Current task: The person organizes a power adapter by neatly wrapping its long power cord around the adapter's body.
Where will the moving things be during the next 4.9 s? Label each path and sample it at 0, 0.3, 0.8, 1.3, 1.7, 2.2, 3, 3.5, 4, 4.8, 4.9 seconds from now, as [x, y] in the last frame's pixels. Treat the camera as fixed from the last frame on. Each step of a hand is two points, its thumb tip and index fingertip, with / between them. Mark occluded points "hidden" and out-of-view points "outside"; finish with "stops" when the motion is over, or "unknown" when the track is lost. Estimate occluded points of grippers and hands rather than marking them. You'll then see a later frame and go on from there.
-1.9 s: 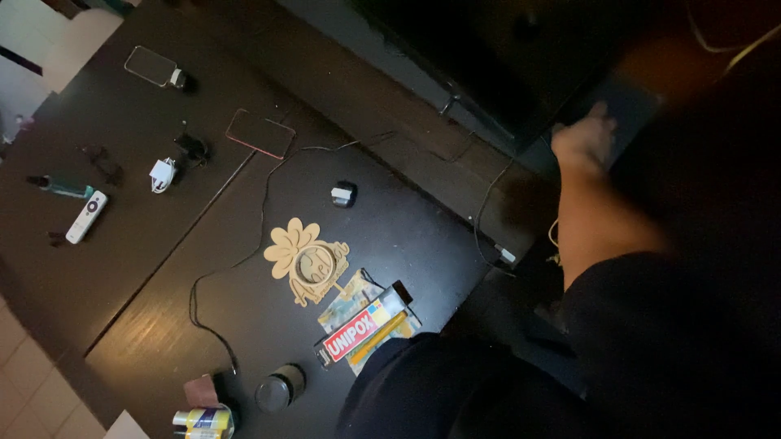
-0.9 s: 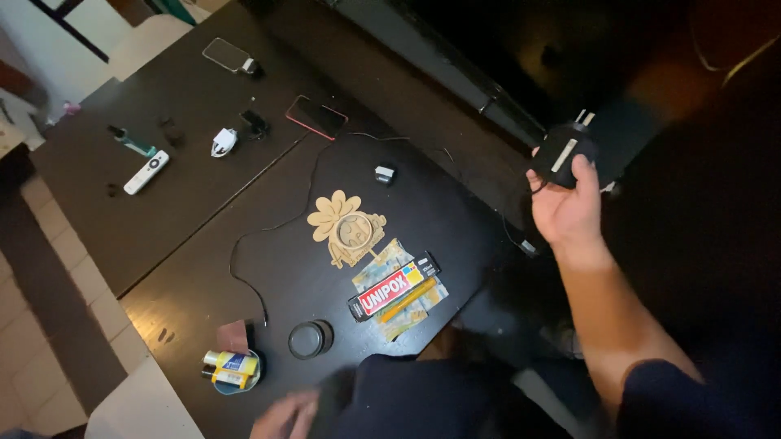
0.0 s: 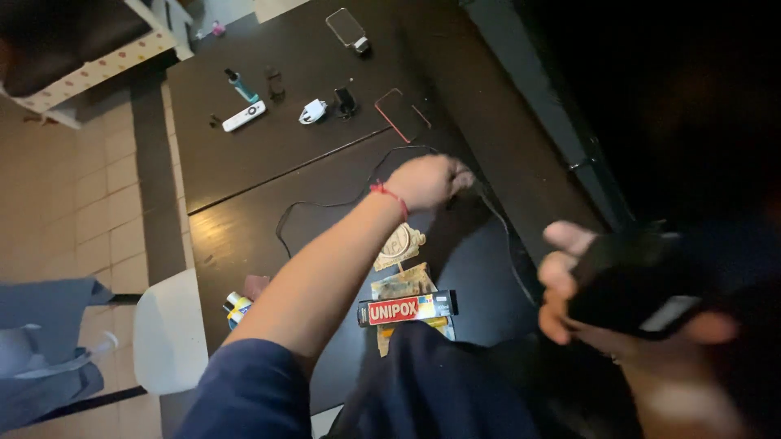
square black power adapter with white label and cord: [637, 287] [541, 221] [546, 128] [639, 136] [494, 119] [462, 158] [358, 133] [404, 57] [205, 236] outside outside
left hand: [472, 179]/[465, 185] [470, 162]/[461, 165] [463, 180]/[456, 168] [366, 195]/[376, 194] [452, 241]/[458, 243] [418, 232]/[432, 255] [292, 137]/[312, 140] [246, 171]/[248, 173] outside outside outside
right hand: [719, 332]/[550, 230] [576, 236]/[500, 191] [597, 135]/[522, 93] [659, 144]/[573, 141] [546, 118]/[431, 106] [505, 162]/[400, 150] [393, 122]/[331, 104] [453, 39]/[460, 40] [275, 220]/[189, 165] outside outside

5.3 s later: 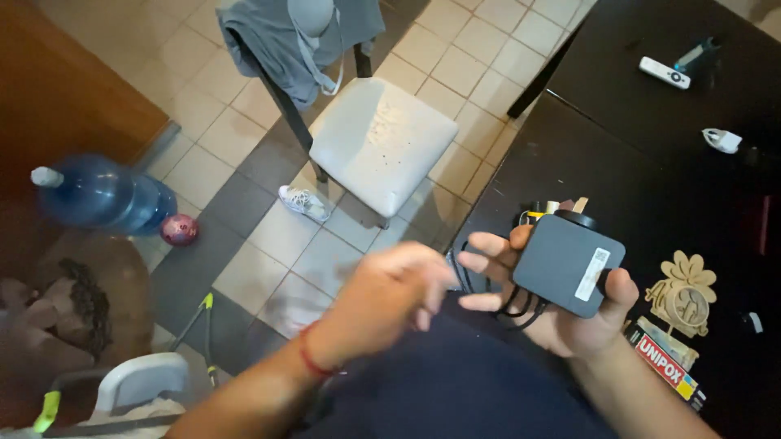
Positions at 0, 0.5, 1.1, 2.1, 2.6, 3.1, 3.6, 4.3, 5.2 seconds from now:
square black power adapter with white label and cord: [569, 265] [687, 287] [620, 292] [512, 398] [606, 308] [576, 338] [518, 341] [513, 313] [640, 307]
left hand: [439, 276]/[432, 293] [407, 310]/[401, 312] [505, 317]/[491, 317] [476, 313]/[502, 314] [482, 316]/[507, 293] [467, 269]/[475, 286] [486, 281]/[481, 299] [533, 344]/[534, 293] [649, 331]/[671, 283]
right hand: [624, 277]/[516, 241] [762, 299]/[626, 262] [680, 312]/[567, 260] [498, 378]/[470, 367] [646, 342]/[565, 265] [638, 347]/[543, 304] [543, 375]/[489, 326] [516, 344]/[566, 288] [613, 330]/[629, 278]

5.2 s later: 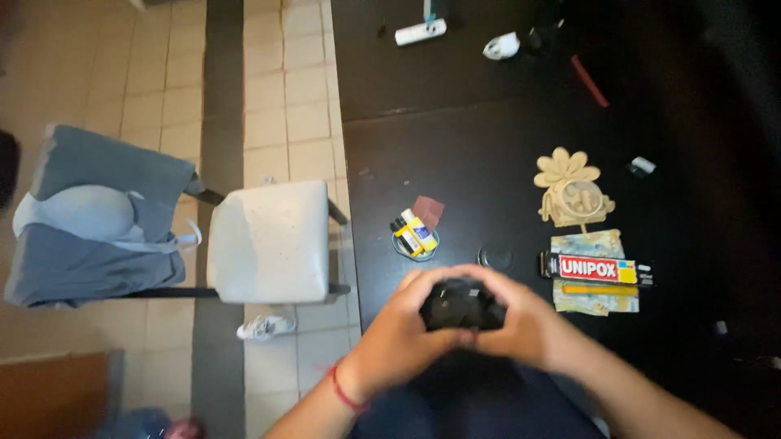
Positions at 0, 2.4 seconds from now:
square black power adapter with white label and cord: [464, 306] [490, 53]
right hand: [464, 338]/[455, 271] [493, 44]/[499, 33]

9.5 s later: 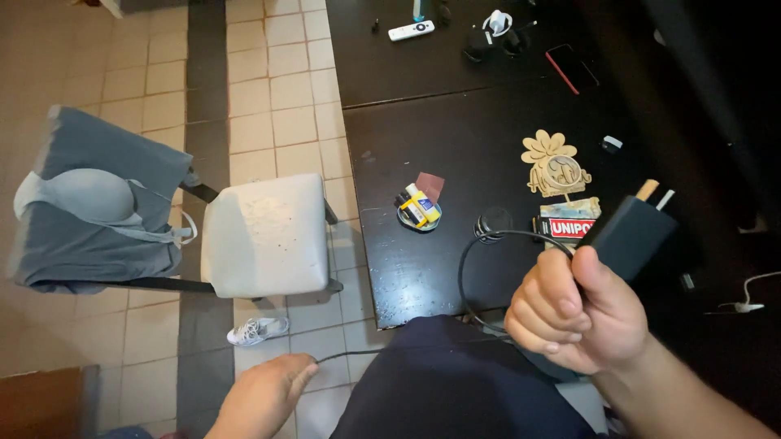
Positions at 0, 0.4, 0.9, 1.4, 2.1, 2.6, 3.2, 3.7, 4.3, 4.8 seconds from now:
slim black phone charger with cable: [627, 239] [526, 278] [630, 286] [562, 301] [566, 299] [533, 288] [545, 296] [529, 318] [493, 305] [459, 327]
left hand: [313, 369]/[297, 388] [413, 358]/[411, 341] [355, 351]/[350, 355] [348, 283]/[355, 286] [460, 333]/[450, 359] [443, 314]/[441, 304] [427, 323]/[448, 278] [456, 354]/[463, 362] [424, 311]/[439, 324] [424, 318]/[441, 343]
right hand: [580, 255]/[570, 313] [478, 279]/[433, 291] [548, 297]/[565, 338] [492, 308]/[508, 357] [499, 299]/[483, 314] [484, 292]/[469, 311] [497, 287]/[480, 312] [481, 306]/[477, 315] [468, 328]/[474, 278] [454, 341]/[459, 317]

